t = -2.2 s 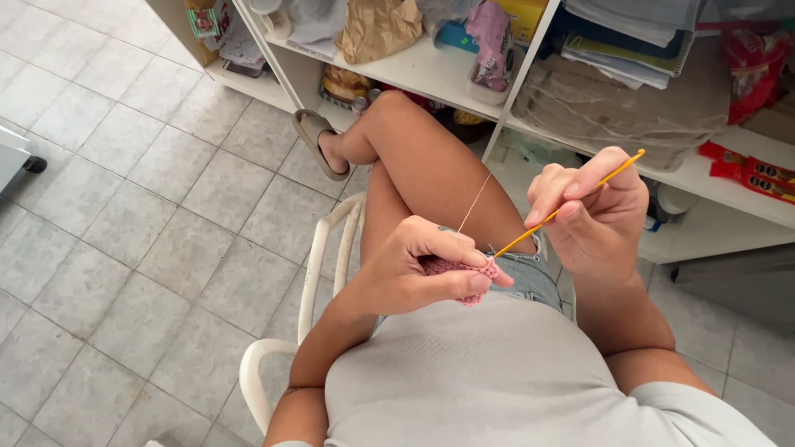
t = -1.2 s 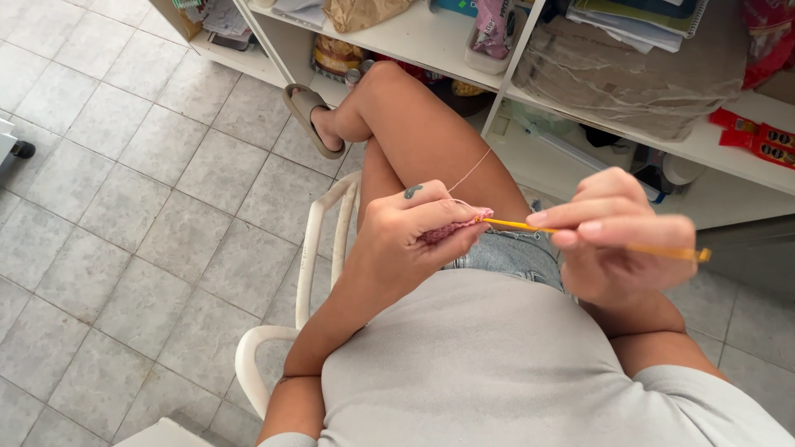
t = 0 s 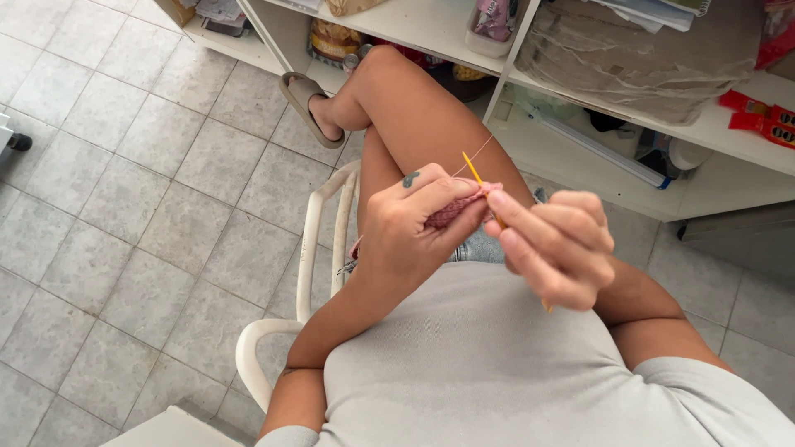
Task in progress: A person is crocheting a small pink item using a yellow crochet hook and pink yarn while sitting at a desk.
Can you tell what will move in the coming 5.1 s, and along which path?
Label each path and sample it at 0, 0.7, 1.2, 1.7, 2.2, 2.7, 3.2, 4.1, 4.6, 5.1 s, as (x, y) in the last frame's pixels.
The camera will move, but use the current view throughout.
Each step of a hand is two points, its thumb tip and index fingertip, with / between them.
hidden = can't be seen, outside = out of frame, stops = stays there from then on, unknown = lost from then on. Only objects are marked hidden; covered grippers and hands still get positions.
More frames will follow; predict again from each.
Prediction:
yellow crochet hook: (503, 226) (620, 182) (538, 248) (578, 205) (564, 193) (547, 172) (547, 251) (585, 207) (556, 193) (518, 234)
small pink crochet piece: (457, 207) (471, 221) (461, 199) (467, 230) (453, 267) (447, 227) (450, 211) (453, 217) (455, 211) (458, 203)
left hand: (483, 196)/(486, 188) (498, 215)/(502, 213) (483, 182)/(484, 181) (500, 235)/(504, 201) (480, 280)/(484, 282) (483, 222)/(480, 230) (464, 200)/(479, 192) (482, 209)/(484, 212) (480, 205)/(484, 185) (485, 193)/(476, 177)
right hand: (494, 230)/(510, 236) (608, 183)/(637, 174) (527, 247)/(552, 254) (574, 206)/(600, 199) (566, 195)/(577, 180) (546, 168)/(563, 162) (528, 246)/(551, 249) (577, 203)/(604, 204) (560, 193)/(579, 186) (505, 238)/(523, 241)

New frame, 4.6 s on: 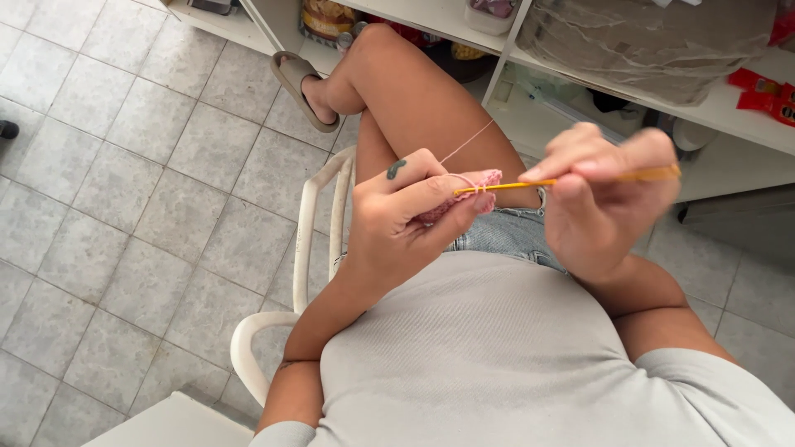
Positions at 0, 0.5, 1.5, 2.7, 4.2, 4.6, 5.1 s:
yellow crochet hook: (565, 181) (524, 225) (559, 193) (519, 261) (549, 236) (538, 230) (592, 189)
small pink crochet piece: (457, 201) (460, 192) (451, 274) (448, 196) (476, 190) (474, 208) (475, 265)
left hand: (484, 194)/(488, 173) (489, 181)/(480, 165) (481, 292)/(477, 298) (477, 181)/(469, 189) (473, 179)/(478, 158) (499, 208)/(505, 185) (491, 266)/(504, 266)
right hand: (570, 182)/(590, 174) (510, 229)/(529, 232) (562, 190)/(572, 179) (509, 254)/(527, 267) (552, 242)/(580, 258) (532, 235)/(554, 238) (588, 196)/(606, 181)

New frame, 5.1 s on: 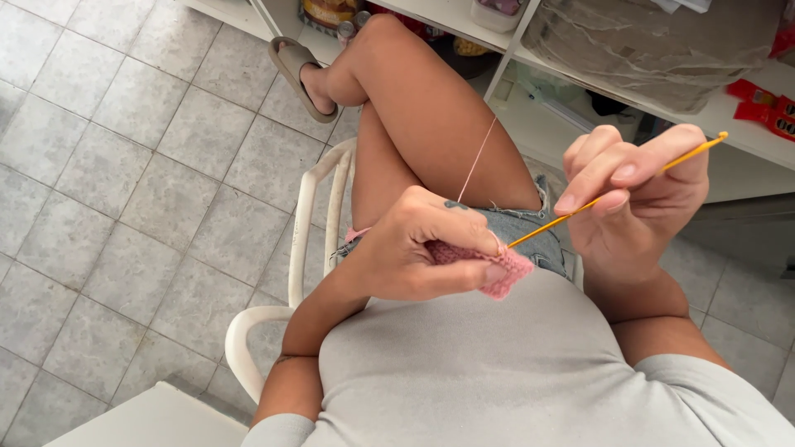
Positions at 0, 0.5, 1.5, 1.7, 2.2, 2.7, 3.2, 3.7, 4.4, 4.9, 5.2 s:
yellow crochet hook: (615, 191) (576, 176) (578, 249) (528, 250) (603, 201) (598, 170) (545, 218) (588, 181) (538, 168) (551, 151) (558, 131)
small pink crochet piece: (488, 264) (484, 267) (469, 203) (465, 191) (489, 207) (488, 196) (487, 192) (477, 264) (475, 226) (474, 212) (477, 184)
left hand: (505, 266)/(518, 266) (501, 271)/(509, 271) (498, 194)/(499, 188) (495, 176)/(485, 184) (503, 210)/(506, 196) (497, 191)/(506, 180) (495, 188)/(494, 179) (492, 257)/(484, 260) (496, 219)/(500, 221) (472, 184)/(480, 200) (475, 167)/(476, 193)
right hand: (612, 198)/(628, 183) (580, 168)/(587, 160) (558, 241)/(586, 249) (517, 242)/(534, 252) (597, 195)/(629, 199) (603, 165)/(623, 164) (536, 219)/(555, 222) (594, 183)/(604, 172) (546, 153)/(560, 155) (548, 147)/(556, 149) (469, 206)/(481, 185)

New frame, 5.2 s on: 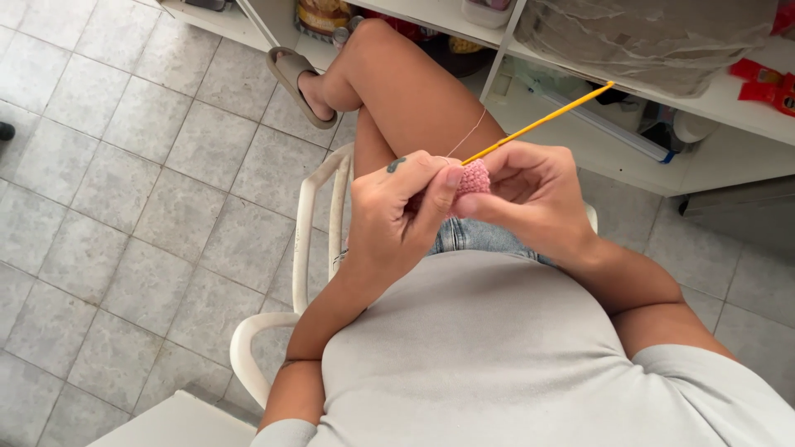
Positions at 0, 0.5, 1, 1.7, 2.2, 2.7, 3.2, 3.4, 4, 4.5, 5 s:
yellow crochet hook: (535, 124) (529, 102) (519, 100) (528, 94) (521, 88) (526, 97) (529, 114) (545, 124) (540, 155) (534, 145) (532, 155)
small pink crochet piece: (462, 181) (460, 171) (463, 165) (467, 161) (461, 158) (464, 165) (471, 171) (474, 192) (466, 204) (462, 193) (464, 213)
left hand: (455, 165)/(460, 190) (452, 145)/(455, 170) (456, 139)/(457, 148) (461, 140)/(463, 150) (458, 135)/(456, 152) (464, 146)/(460, 165) (470, 151)/(462, 176) (472, 165)/(461, 191) (479, 191)/(455, 192) (455, 207)/(443, 217) (462, 239)/(407, 228)
right hand: (457, 204)/(469, 182) (455, 191)/(466, 160) (451, 188)/(466, 152) (492, 128)/(485, 130) (473, 144)/(491, 124) (475, 157)/(462, 148) (479, 163)/(476, 128) (508, 138)/(490, 135) (478, 183)/(476, 166) (471, 177)/(472, 162) (469, 190)/(472, 176)

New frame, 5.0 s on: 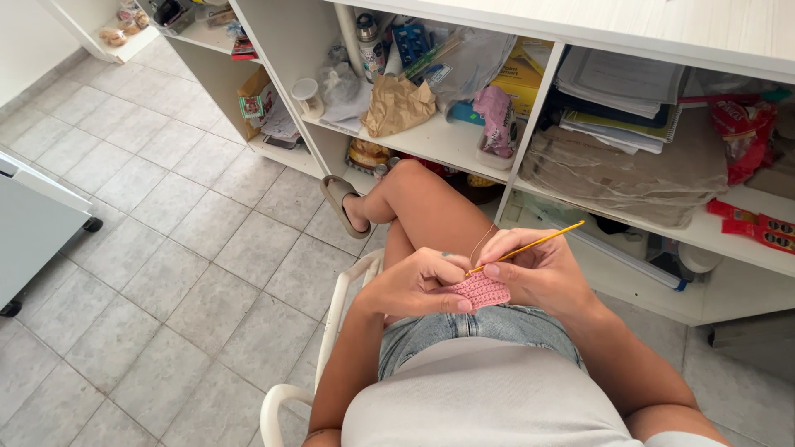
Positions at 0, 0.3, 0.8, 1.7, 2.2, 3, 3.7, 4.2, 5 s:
yellow crochet hook: (525, 248) (532, 247) (542, 247) (548, 246) (530, 259) (570, 271) (529, 290) (565, 254) (553, 279)
left hand: (474, 310)/(431, 300) (473, 284)/(470, 291) (485, 278)/(487, 270) (481, 291)/(479, 280) (478, 291)/(480, 286) (478, 278)/(481, 268) (487, 280)/(488, 278) (474, 274)/(484, 264) (489, 296)/(495, 270)
right hand: (480, 273)/(482, 263) (487, 268)/(491, 260) (494, 261)/(499, 253) (510, 259)/(527, 256) (516, 265)/(510, 259) (536, 264)/(592, 264) (501, 287)/(523, 297) (546, 260)/(582, 252) (536, 281)/(560, 276)

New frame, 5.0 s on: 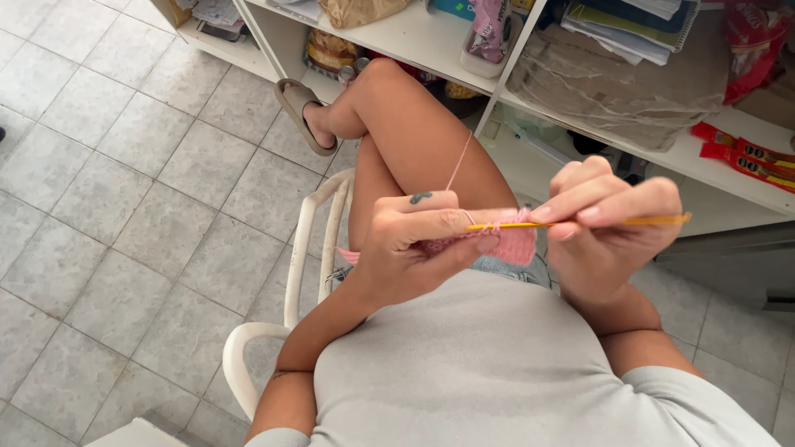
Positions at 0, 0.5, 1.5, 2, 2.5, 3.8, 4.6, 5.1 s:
yellow crochet hook: (579, 223) (565, 200) (568, 252) (506, 266) (530, 226) (560, 245) (576, 217) (552, 204)
small pink crochet piece: (491, 241) (469, 289) (456, 212) (449, 204) (461, 222) (475, 203) (483, 260) (468, 297)
left hand: (494, 240)/(504, 208) (481, 286)/(481, 286) (468, 211)/(473, 198) (460, 199)/(455, 199) (487, 222)/(483, 222) (473, 204)/(475, 196) (488, 256)/(496, 238) (481, 292)/(479, 290)
right hand: (558, 225)/(588, 219) (553, 208)/(574, 191) (528, 236)/(577, 256) (479, 248)/(504, 271) (502, 222)/(532, 237) (539, 227)/(566, 248) (563, 222)/(589, 209) (548, 207)/(558, 196)

